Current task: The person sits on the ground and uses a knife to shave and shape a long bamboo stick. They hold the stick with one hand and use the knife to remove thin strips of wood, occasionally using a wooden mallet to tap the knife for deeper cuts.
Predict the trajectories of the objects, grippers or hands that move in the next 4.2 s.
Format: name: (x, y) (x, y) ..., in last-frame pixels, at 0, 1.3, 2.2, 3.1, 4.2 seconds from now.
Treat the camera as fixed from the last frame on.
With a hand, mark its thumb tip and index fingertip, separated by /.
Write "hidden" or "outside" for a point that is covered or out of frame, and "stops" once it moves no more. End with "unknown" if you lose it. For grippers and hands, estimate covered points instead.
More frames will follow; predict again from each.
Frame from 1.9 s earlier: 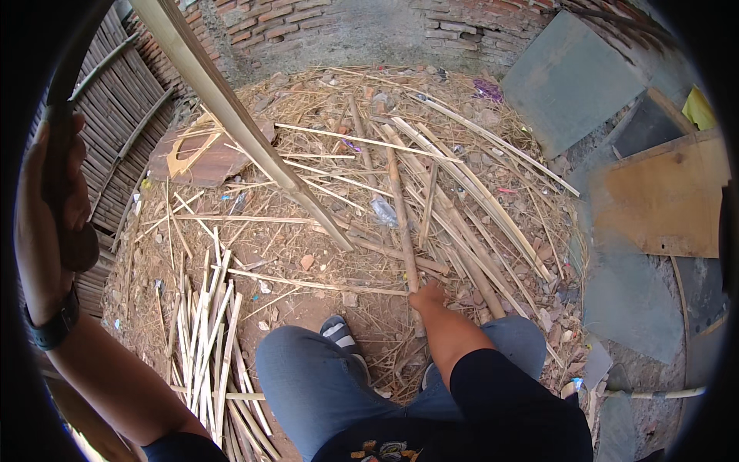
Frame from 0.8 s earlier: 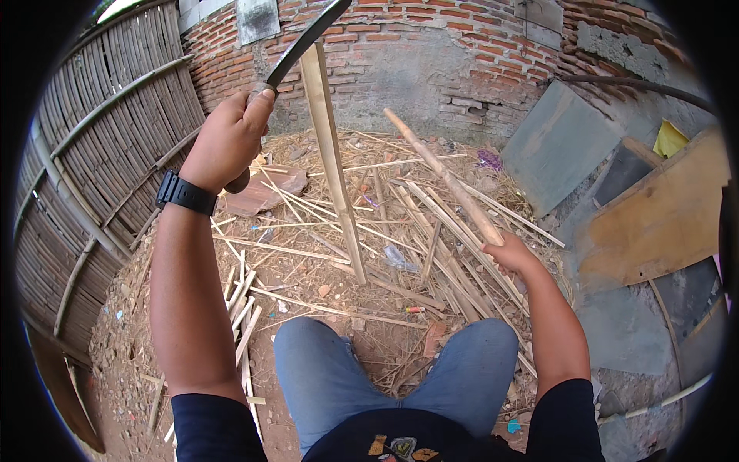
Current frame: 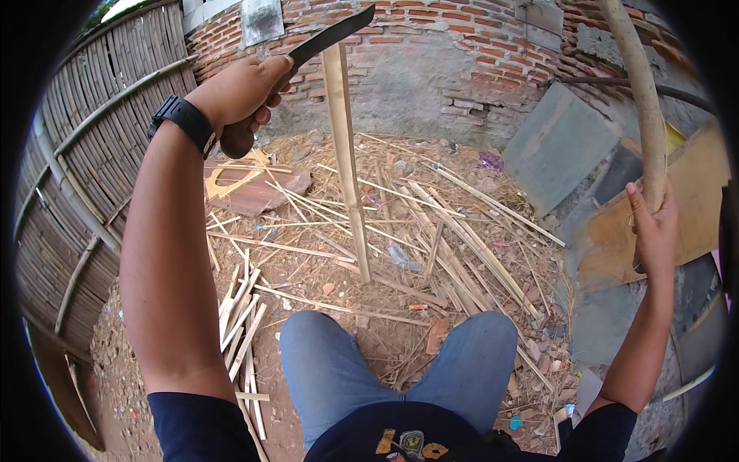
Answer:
large knife with wooden handle: (298, 55) (286, 59) (274, 63) (283, 68) (293, 65)
thick round wooden stick: (647, 104) (528, 94) (508, 96) (512, 90) (560, 76)
long wide bamboo slat: (344, 150) (331, 159) (323, 163) (330, 167) (335, 166)
left hand: (291, 62)/(284, 91) (285, 63)/(279, 93) (269, 73)/(267, 99) (289, 88)/(268, 111) (301, 88)/(268, 111)
right hand: (632, 184)/(641, 173) (604, 212)/(608, 186) (594, 210)/(598, 184) (583, 191)/(584, 157) (591, 156)/(594, 127)

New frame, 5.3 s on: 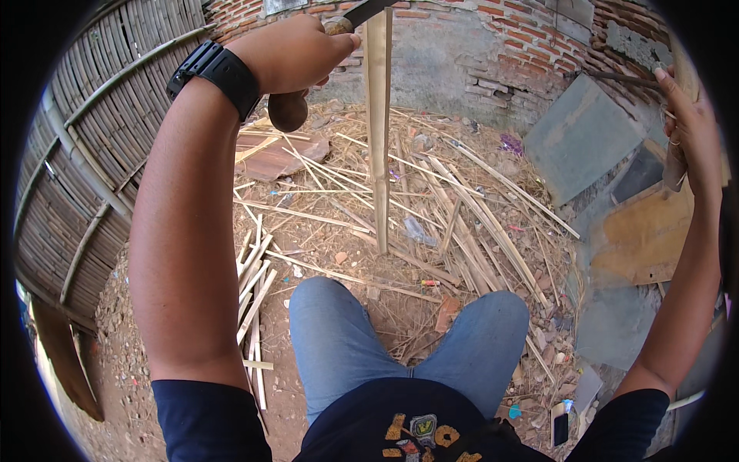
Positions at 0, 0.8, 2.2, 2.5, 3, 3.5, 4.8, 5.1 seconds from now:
large knife with wooden handle: (352, 18) (339, 23) (341, 34) (328, 40) (350, 39) (348, 51) (352, 64) (353, 75)
thick round wooden stick: hidden (635, 49) (508, 65) (502, 51) (645, 47) (526, 60) (657, 73) (487, 84)
long wide bamboo slat: (379, 121) (367, 121) (367, 127) (361, 121) (375, 128) (374, 121) (377, 132) (373, 135)
left hand: (360, 44)/(320, 62) (344, 46)/(309, 69) (353, 58)/(312, 74) (330, 59)/(297, 88) (359, 66)/(315, 84) (350, 75)/(309, 90) (355, 92)/(320, 108) (355, 101)/(318, 117)
right hand: (655, 74)/(663, 69) (627, 93)/(630, 76) (556, 137)/(552, 105) (570, 144)/(568, 113) (608, 63)/(614, 59) (569, 138)/(573, 118) (624, 54)/(631, 62) (546, 161)/(552, 137)

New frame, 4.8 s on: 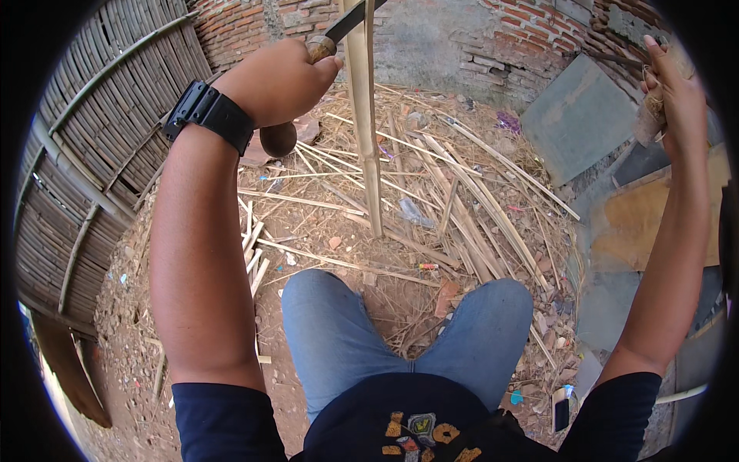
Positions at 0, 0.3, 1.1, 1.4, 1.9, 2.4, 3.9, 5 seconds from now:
large knife with wooden handle: (334, 35) (334, 46) (334, 56) (331, 71) (345, 71) (327, 87) (349, 99) (365, 110)
thick round wooden stick: (676, 64) (488, 57) (586, 48) (475, 62) (653, 102) (458, 79) (670, 65) (652, 53)
long wide bamboo slat: (364, 110) (360, 114) (359, 118) (358, 112) (369, 118) (354, 116) (367, 119) (378, 122)
left hand: (337, 66)/(297, 86) (337, 76)/(296, 96) (340, 86)/(303, 105) (337, 100)/(300, 117) (350, 100)/(314, 115) (335, 115)/(305, 132) (355, 128)/(323, 140) (365, 139)/(339, 145)
right hand: (643, 38)/(647, 48) (554, 143)/(560, 118) (570, 100)/(580, 87) (551, 156)/(551, 128) (636, 37)/(638, 47) (524, 168)/(525, 137) (631, 42)/(639, 52) (610, 50)/(625, 58)

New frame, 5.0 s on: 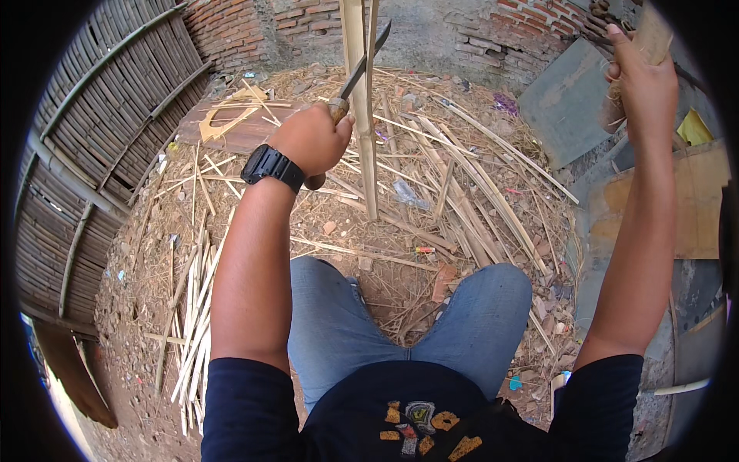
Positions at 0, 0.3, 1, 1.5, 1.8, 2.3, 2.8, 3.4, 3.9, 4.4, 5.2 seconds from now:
large knife with wooden handle: (348, 90) (336, 104) (340, 106) (320, 111) (331, 110) (339, 121) (339, 127) (335, 132) (336, 135) (338, 135) (354, 141)
thick round wooden stick: (654, 35) (403, 79) (635, 35) (393, 90) (549, 39) (392, 91) (477, 53) (396, 110) (503, 55) (395, 113) (478, 68)
long wide bamboo slat: (361, 102) (346, 99) (353, 104) (333, 100) (343, 103) (348, 101) (347, 94) (339, 104) (340, 100) (338, 103) (359, 105)
left hand: (348, 120)/(322, 127) (339, 130)/(315, 138) (342, 131)/(317, 137) (322, 137)/(301, 145) (335, 136)/(311, 146) (341, 146)/(315, 159) (342, 153)/(319, 159) (337, 155)/(316, 164) (338, 158)/(317, 168) (342, 161)/(322, 167) (357, 164)/(337, 169)
right hand: (610, 28)/(625, 38) (488, 174)/(490, 152) (584, 33)/(597, 38) (468, 184)/(473, 166) (525, 82)/(538, 77) (478, 160)/(473, 142) (493, 122)/(502, 111) (455, 190)/(457, 170) (488, 104)/(504, 100) (445, 191)/(450, 172) (472, 119)/(485, 104)

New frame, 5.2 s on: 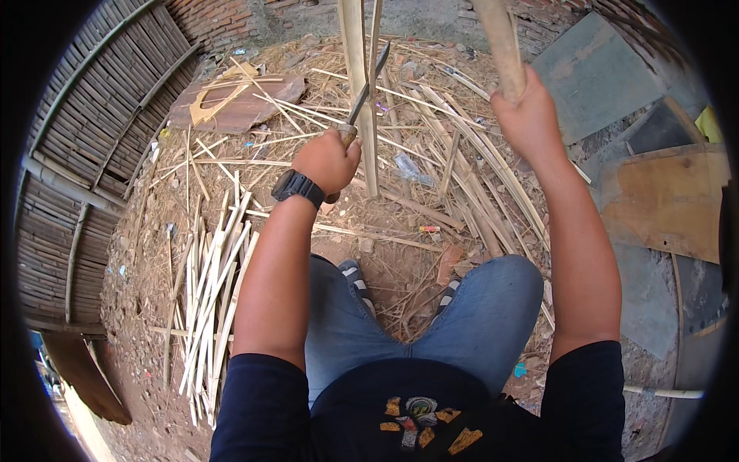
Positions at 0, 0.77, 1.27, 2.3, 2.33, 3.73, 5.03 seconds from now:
large knife with wooden handle: (353, 117) (354, 122) (356, 132) (341, 130) (342, 129) (346, 138) (348, 143)
thick round wooden stick: (499, 32) (566, 19) (399, 97) (397, 107) (399, 108) (473, 83) (416, 105)
long wide bamboo slat: (358, 75) (356, 77) (354, 78) (340, 78) (340, 76) (345, 91) (343, 88)
left hand: (358, 144)/(335, 149) (359, 145)/(337, 151) (360, 154)/(339, 160) (341, 159)/(326, 156) (345, 158)/(328, 156) (352, 163)/(333, 165) (350, 169)/(333, 167)
right hand: (493, 92)/(508, 75) (525, 42)/(540, 40) (458, 178)/(461, 159) (451, 196)/(456, 179) (452, 195)/(458, 179) (476, 161)/(486, 147) (461, 181)/(465, 168)

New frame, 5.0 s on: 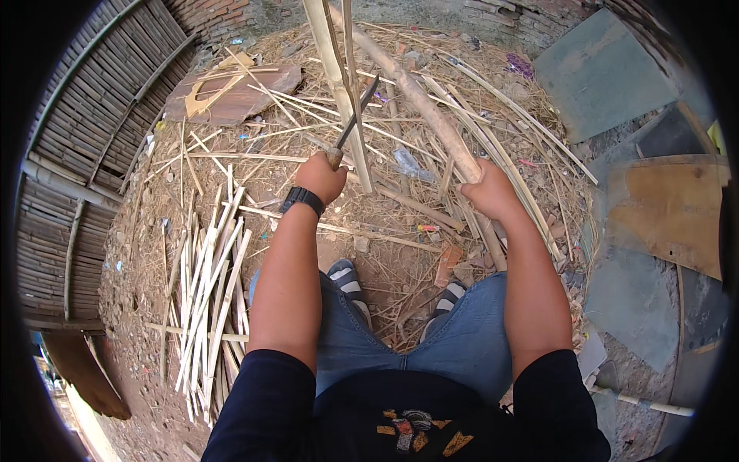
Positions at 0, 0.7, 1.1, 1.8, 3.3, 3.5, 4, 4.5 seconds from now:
large knife with wooden handle: (343, 139) (348, 140) (354, 142) (355, 150) (358, 163) (358, 162) (357, 169) (358, 173)
thick round wooden stick: (418, 98) (398, 109) (498, 73) (483, 78) (439, 80) (426, 96) (410, 108) (390, 143)
long wide bamboo slat: (337, 79) (347, 80) (358, 91) (354, 87) (352, 91) (354, 95) (347, 86) (350, 94)
left hand: (344, 168)/(326, 164) (352, 169)/(334, 164) (356, 172)/(340, 169) (356, 179)/(342, 173) (358, 188)/(347, 185) (359, 190)/(347, 186) (357, 194)/(346, 190) (358, 198)/(347, 194)
right hand: (465, 185)/(470, 170) (450, 190)/(456, 174) (471, 154)/(485, 139) (467, 151)/(480, 140) (454, 162)/(464, 148) (448, 175)/(458, 162) (446, 180)/(453, 166) (448, 210)/(451, 195)

